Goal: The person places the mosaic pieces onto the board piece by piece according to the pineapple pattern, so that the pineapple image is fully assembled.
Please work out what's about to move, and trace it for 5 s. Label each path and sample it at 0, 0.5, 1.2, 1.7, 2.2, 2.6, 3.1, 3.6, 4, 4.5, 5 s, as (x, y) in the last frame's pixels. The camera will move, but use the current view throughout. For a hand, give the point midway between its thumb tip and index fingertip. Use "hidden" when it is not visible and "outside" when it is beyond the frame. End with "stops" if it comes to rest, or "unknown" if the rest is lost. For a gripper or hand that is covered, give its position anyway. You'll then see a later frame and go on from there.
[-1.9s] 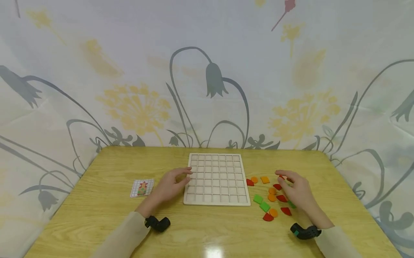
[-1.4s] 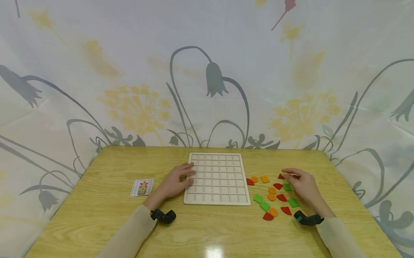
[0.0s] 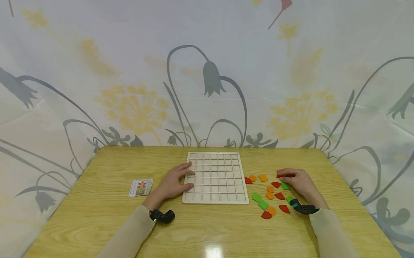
red triangle tile: (279, 176) (279, 171) (237, 162) (216, 161) stops
right hand: (278, 174) (279, 169) (238, 161) (217, 160) (214, 162) (214, 162) (215, 162) (222, 156) (244, 158) (262, 172) (263, 176)

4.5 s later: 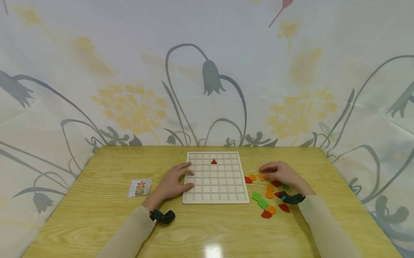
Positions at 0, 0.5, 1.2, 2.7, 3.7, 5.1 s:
orange square tile: (263, 177) (263, 177) (263, 167) (218, 163) (213, 167) (214, 167)
right hand: (262, 172) (262, 175) (265, 165) (220, 164) (217, 169) (250, 166)

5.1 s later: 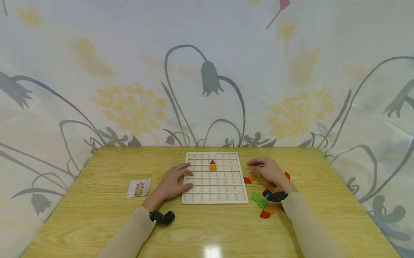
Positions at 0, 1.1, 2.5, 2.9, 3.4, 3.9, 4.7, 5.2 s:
red quarter-circle tile: (247, 180) (247, 178) (222, 160) (222, 159) (227, 160) (222, 162) (220, 166) (219, 166)
right hand: (249, 166) (247, 178) (227, 160) (222, 159) (225, 161) (222, 161) (221, 164) (221, 164)

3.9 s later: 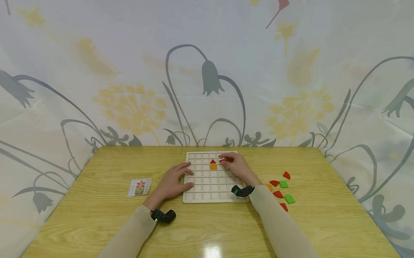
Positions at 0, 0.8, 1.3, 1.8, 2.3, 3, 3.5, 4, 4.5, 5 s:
right hand: (222, 160) (221, 163) (221, 164) (220, 165) (220, 164) (243, 158) (283, 166) (286, 172) stops

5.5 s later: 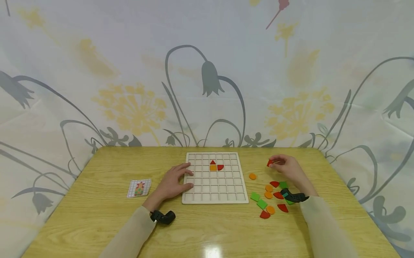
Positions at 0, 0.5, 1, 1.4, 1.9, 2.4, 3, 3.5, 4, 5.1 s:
red quarter-circle tile: (270, 163) (242, 159) (217, 161) (209, 163) (206, 166) stops
right hand: (270, 162) (241, 160) (217, 160) (209, 162) (206, 165) (205, 167) (206, 166) (217, 157) (241, 159) (252, 174)

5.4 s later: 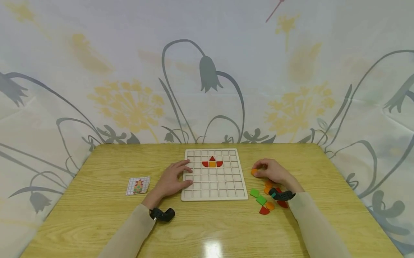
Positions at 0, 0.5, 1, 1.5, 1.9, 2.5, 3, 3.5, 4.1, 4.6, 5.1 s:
orange round tile: (254, 172) (266, 163) (254, 164) (228, 168) (213, 169) stops
right hand: (255, 171) (265, 162) (254, 164) (228, 168) (214, 170) (214, 172) (214, 172) (222, 164) (262, 167) (271, 177) (273, 180)

